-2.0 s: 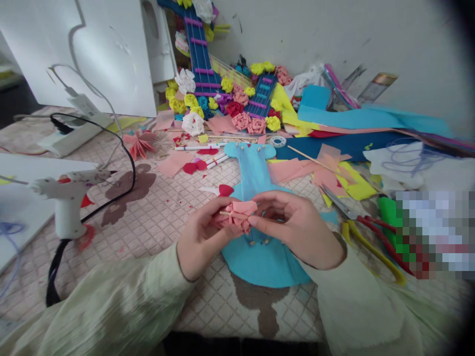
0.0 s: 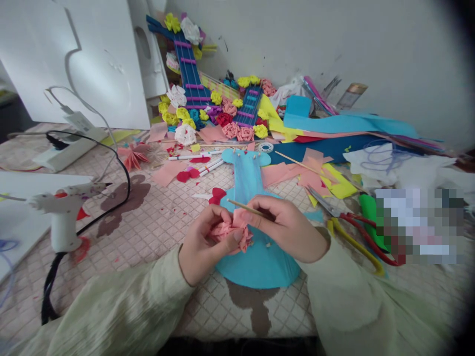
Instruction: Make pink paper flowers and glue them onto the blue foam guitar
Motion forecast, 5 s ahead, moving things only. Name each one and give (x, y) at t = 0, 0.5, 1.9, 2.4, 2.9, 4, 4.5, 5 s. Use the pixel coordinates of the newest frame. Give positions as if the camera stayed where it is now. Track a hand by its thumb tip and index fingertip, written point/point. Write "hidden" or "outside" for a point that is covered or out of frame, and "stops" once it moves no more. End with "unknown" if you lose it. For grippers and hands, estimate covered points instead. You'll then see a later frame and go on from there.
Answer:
wooden skewer: (252, 210) (251, 211) (249, 204) (242, 213) (229, 215) (232, 215) stops
left hand: (244, 232)/(232, 230) (242, 234)/(239, 227) (232, 219)/(237, 223) (232, 221)/(242, 218) (233, 220)/(243, 218) (238, 229)/(242, 225) (241, 232)/(243, 240) (233, 221)/(240, 227)
right hand: (243, 214)/(248, 225) (242, 220)/(246, 223) (247, 215)/(245, 219) (248, 216)/(243, 213) (246, 220)/(228, 211) (243, 218)/(235, 219) (243, 216)/(241, 219) (240, 219)/(237, 219)

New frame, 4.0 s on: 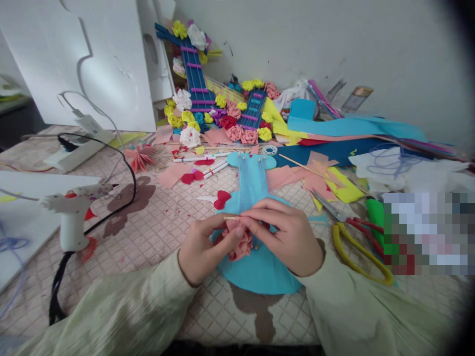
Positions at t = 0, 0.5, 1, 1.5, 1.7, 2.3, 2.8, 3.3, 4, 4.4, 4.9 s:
left hand: (243, 232)/(247, 228) (246, 236)/(248, 244) (238, 224)/(245, 230) (248, 235)/(250, 232) (245, 237)/(246, 232) (239, 227)/(243, 235) (238, 236)/(244, 236) (238, 231)/(243, 232) (240, 231)/(242, 237) (237, 228)/(243, 234) (235, 227)/(241, 231)
right hand: (248, 221)/(240, 222) (248, 219)/(246, 222) (245, 222)/(242, 222) (248, 217)/(244, 221) (247, 219)/(245, 222) (246, 226)/(239, 225) (248, 219)/(242, 220) (246, 221)/(239, 222) (244, 223)/(237, 226) (246, 227)/(237, 231) (247, 223)/(241, 231)

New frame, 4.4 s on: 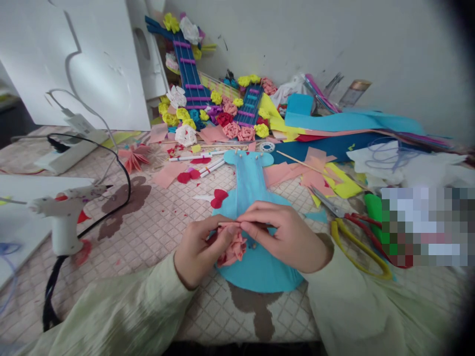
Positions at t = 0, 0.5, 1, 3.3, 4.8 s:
pink paper flower: (232, 244) (231, 241) (230, 231) (240, 220) (234, 212)
wooden skewer: (236, 223) (237, 222) (239, 220) (268, 212) (268, 211)
white hot glue gun: (64, 214) (64, 214) (64, 214) hidden (218, 271)
right hand: (243, 226)/(234, 230) (244, 222)/(239, 230) (244, 220)/(240, 223) (253, 211)/(246, 216) (254, 209)/(247, 215)

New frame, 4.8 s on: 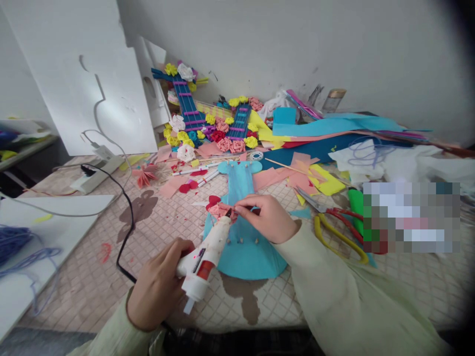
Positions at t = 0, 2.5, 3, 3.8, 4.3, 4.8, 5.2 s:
wooden skewer: (249, 209) (250, 210) (252, 208) (250, 207) (240, 208) stops
white hot glue gun: (206, 257) (93, 218) stops
left hand: (197, 262)/(195, 253) (66, 244)/(17, 239) (195, 233)/(205, 221) (235, 223)/(236, 211) (228, 221)/(230, 211) (220, 214)/(227, 210) (217, 214)/(225, 210)

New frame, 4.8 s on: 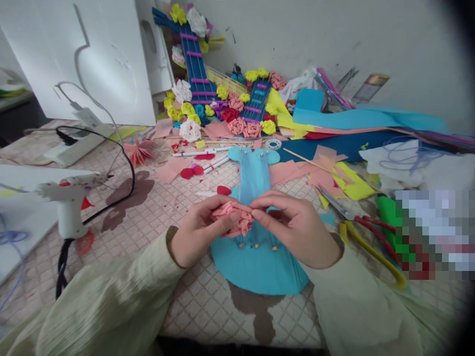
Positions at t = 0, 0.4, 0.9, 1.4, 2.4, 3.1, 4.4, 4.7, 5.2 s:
pink paper flower: (235, 219) (235, 219) (234, 218) (231, 217) (229, 214) (229, 217) (227, 217) (229, 214) (223, 208)
wooden skewer: (264, 210) (264, 209) (250, 211) (270, 213) (319, 220) (322, 222) (252, 217) (257, 215) (272, 205)
left hand: (239, 215)/(246, 210) (234, 213)/(244, 209) (237, 220)/(242, 207) (243, 223)/(243, 214) (244, 222)/(241, 208) (244, 226)/(243, 213) (244, 227)/(242, 211) (244, 224)/(241, 208) (237, 218)/(234, 200)
right hand: (253, 212)/(248, 212) (253, 211)/(248, 212) (253, 213)/(247, 213) (251, 216)/(247, 219) (257, 216)/(242, 220) (256, 217)/(242, 222) (253, 216)/(242, 209) (255, 213)/(244, 206) (265, 206)/(256, 202)

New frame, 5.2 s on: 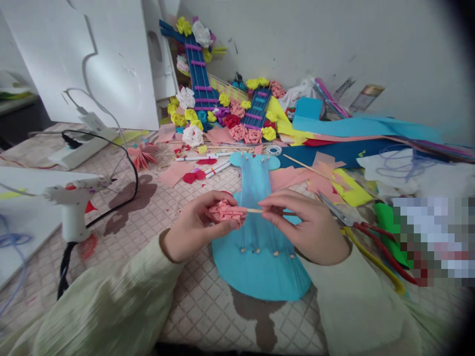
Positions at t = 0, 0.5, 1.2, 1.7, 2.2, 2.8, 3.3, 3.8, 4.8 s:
pink paper flower: (227, 214) (228, 209) (245, 219) (237, 220) (229, 218) (232, 217) (231, 217) (232, 221) (229, 224)
wooden skewer: (275, 212) (317, 191) (352, 219) (352, 219) (320, 215) (287, 210) (284, 209) (275, 215) (265, 219)
left hand: (240, 224)/(237, 206) (239, 217)/(237, 200) (240, 218)/(243, 211) (236, 211)/(239, 207) (234, 205)/(237, 202) (241, 226)/(242, 211) (242, 227)/(243, 213) (244, 232)/(246, 217) (244, 234)/(245, 221)
right hand: (267, 212)/(258, 208) (301, 186)/(297, 180) (252, 223)/(246, 212) (280, 207)/(276, 201) (312, 199)/(310, 201) (284, 212)/(277, 211) (281, 212)/(278, 211) (279, 217)/(272, 217) (272, 221)/(266, 220)

